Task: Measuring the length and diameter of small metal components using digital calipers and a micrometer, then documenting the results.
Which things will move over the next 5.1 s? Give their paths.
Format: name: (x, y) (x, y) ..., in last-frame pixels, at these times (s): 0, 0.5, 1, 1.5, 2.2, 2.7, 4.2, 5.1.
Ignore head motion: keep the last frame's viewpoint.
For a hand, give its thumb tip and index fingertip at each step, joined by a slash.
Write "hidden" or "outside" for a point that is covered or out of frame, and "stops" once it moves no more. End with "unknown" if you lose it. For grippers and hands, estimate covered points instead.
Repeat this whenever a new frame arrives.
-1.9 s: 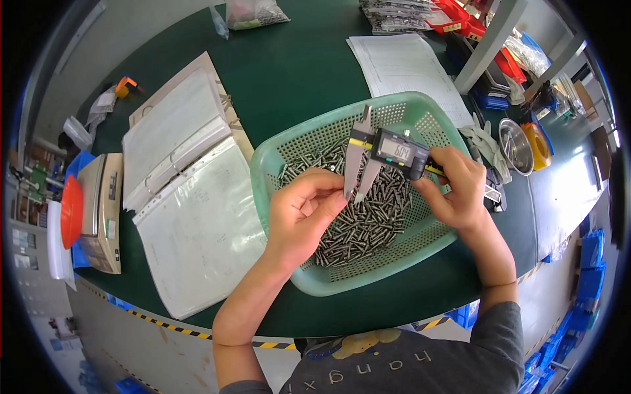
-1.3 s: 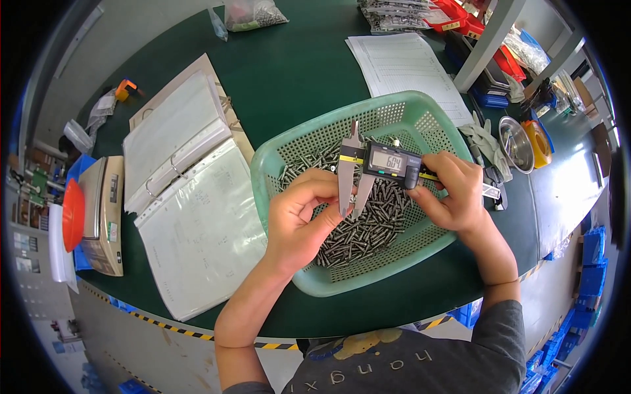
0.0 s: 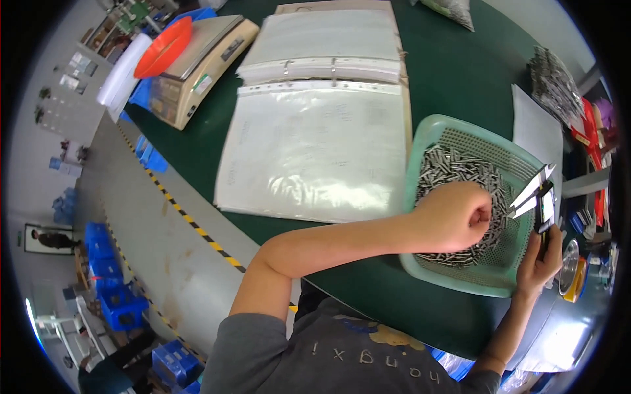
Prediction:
digital caliper: (545, 205) (515, 210) (509, 208) (505, 212) (506, 207) (530, 200) (544, 197) (539, 199)
small metal screw: hidden (479, 216) (476, 221) (467, 233) (483, 220) (492, 212) (493, 198) (487, 199)
left hand: (482, 227)/(480, 224) (477, 195)/(485, 189) (477, 207)/(484, 202) (472, 208)/(481, 212) (461, 191)/(469, 209) (494, 199)/(495, 215) (487, 181)/(486, 191) (481, 196)/(483, 196)
right hand: (537, 231)/(545, 221) (514, 235)/(531, 225) (507, 237)/(527, 226) (505, 238)/(525, 230) (498, 232)/(517, 226) (527, 223)/(536, 222) (537, 223)/(549, 212) (532, 226)/(545, 214)

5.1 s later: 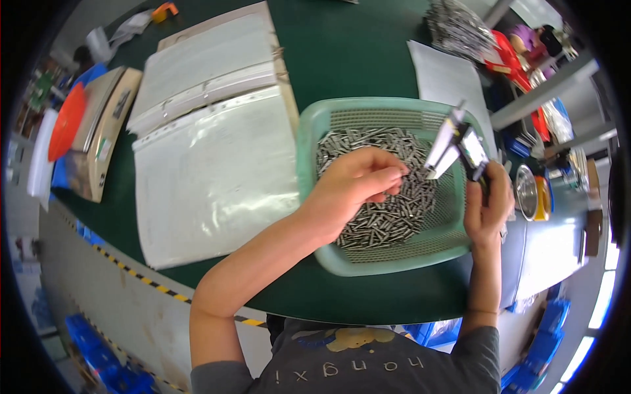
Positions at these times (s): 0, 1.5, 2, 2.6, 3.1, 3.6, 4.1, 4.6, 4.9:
digital caliper: (471, 151) (455, 175) (457, 175) (455, 175) (455, 175) (453, 175) (452, 174) (436, 178) (436, 182)
small metal screw: (406, 173) (412, 207) (413, 209) (412, 208) (412, 209) (411, 209) (410, 207) (397, 211) (388, 214)
left hand: (397, 173)/(402, 171) (405, 184)/(417, 187) (406, 184)/(418, 186) (405, 184)/(417, 185) (404, 184)/(417, 187) (403, 183)/(416, 186) (402, 185)/(416, 187) (386, 185)/(402, 183) (384, 188)/(401, 186)
right hand: (471, 180)/(483, 163) (457, 199)/(475, 182) (457, 199)/(475, 179) (458, 199)/(474, 180) (456, 199)/(474, 182) (456, 200)/(473, 182) (455, 199)/(473, 179) (443, 200)/(463, 184) (443, 203)/(464, 188)

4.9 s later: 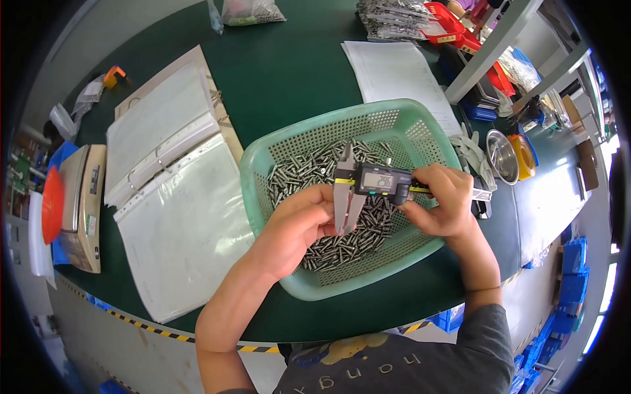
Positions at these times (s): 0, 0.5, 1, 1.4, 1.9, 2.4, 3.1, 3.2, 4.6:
digital caliper: (385, 182) (403, 169) (392, 170) (390, 177) (407, 168) (408, 166) (391, 173) stops
small metal screw: (341, 230) (357, 219) (353, 220) (350, 227) (364, 218) (366, 220) (348, 225) (346, 224) hidden
left hand: (328, 207)/(349, 198) (344, 203)/(358, 197) (338, 199)/(354, 201) (338, 203)/(356, 201) (351, 202)/(362, 198) (353, 200)/(364, 198) (342, 206)/(355, 203) (341, 206)/(354, 202) (336, 204)/(357, 200)
right hand: (398, 201)/(417, 179) (410, 193)/(424, 171) (406, 194)/(417, 170) (403, 200)/(420, 176) (413, 193)/(427, 171) (415, 190)/(425, 166) (405, 195)/(419, 172) stops

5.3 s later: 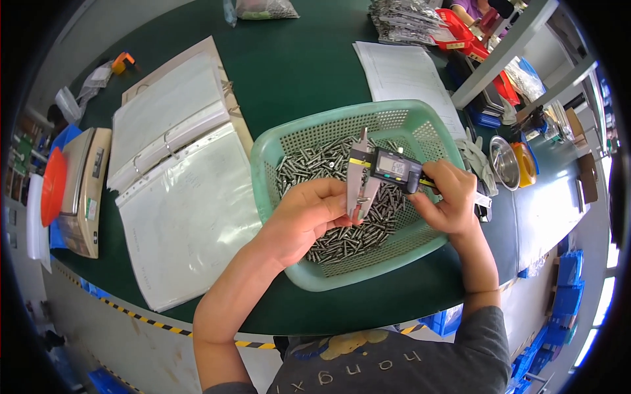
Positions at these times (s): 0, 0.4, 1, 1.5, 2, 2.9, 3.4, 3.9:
digital caliper: (396, 170) (410, 166) (412, 157) (414, 162) (421, 148) (419, 129) (434, 127) (423, 150)
small metal screw: (359, 206) (364, 201) (371, 195) (375, 203) (373, 187) (369, 163) (371, 172) (374, 182)
left hand: (346, 196)/(360, 198) (349, 186)/(365, 188) (357, 187)/(372, 187) (364, 191)/(373, 197) (372, 169)/(377, 184) (360, 163)/(361, 168) (366, 173)/(368, 168) (357, 185)/(359, 176)
right hand: (410, 192)/(423, 172) (415, 190)/(429, 170) (420, 182)/(432, 162) (422, 186)/(430, 166) (435, 174)/(441, 150) (427, 153)/(435, 138) (445, 153)/(451, 131) (433, 175)/(436, 136)

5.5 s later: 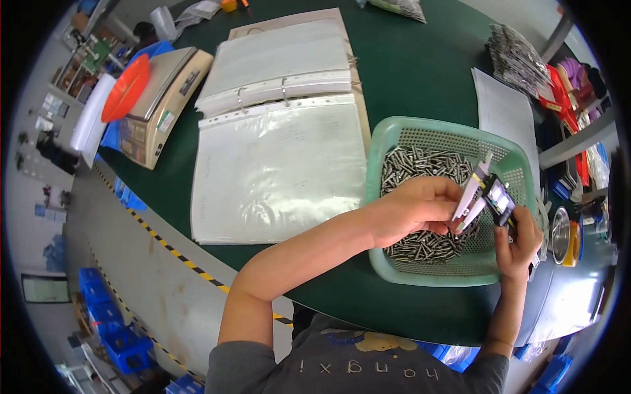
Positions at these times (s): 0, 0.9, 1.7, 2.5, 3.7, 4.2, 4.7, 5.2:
digital caliper: (498, 200) (498, 196) (487, 198) (501, 183) (509, 193) (501, 199) stops
left hand: (458, 205)/(466, 203) (458, 207)/(467, 207) (454, 203)/(460, 198) (469, 200)/(474, 198) (473, 211)/(477, 208) (459, 210)/(468, 207) (457, 210)/(467, 207) (454, 209)/(462, 206)
right hand: (496, 224)/(511, 209) (498, 221)/(511, 206) (490, 223)/(506, 207) (505, 207)/(512, 195) (512, 212)/(519, 194) (499, 223)/(513, 207) (497, 222)/(511, 207) (494, 223)/(509, 210)

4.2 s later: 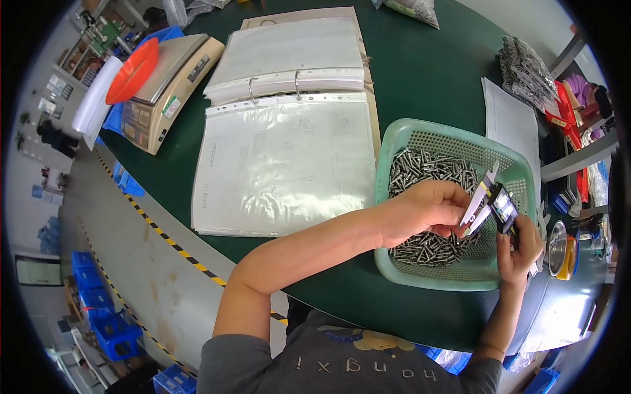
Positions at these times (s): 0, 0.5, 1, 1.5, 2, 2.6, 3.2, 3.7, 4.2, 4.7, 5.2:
digital caliper: (503, 208) (500, 208) (499, 207) (482, 209) (501, 207) (495, 204) (483, 209) (480, 210) (482, 209) (544, 177) (522, 144)
small metal screw: (471, 219) (469, 220) (467, 219) (453, 219) (469, 219) (463, 213) (454, 220) (450, 218) (450, 219) (445, 214) (437, 208)
left hand: (464, 216)/(473, 213) (462, 215)/(471, 213) (459, 214)/(467, 212) (452, 214)/(458, 212) (461, 216)/(470, 214) (460, 208)/(461, 212) (449, 216)/(453, 215) (447, 214)/(457, 210) (446, 213)/(452, 216) (442, 212)/(444, 218) (434, 208)/(435, 205)
right hand: (500, 232)/(514, 217) (498, 230)/(512, 216) (495, 231)/(510, 219) (485, 233)/(503, 221) (498, 231)/(511, 217) (497, 229)/(509, 202) (486, 236)/(504, 217) (485, 234)/(505, 221) (485, 235)/(504, 214) (537, 204)/(546, 204) (520, 155)/(517, 157)

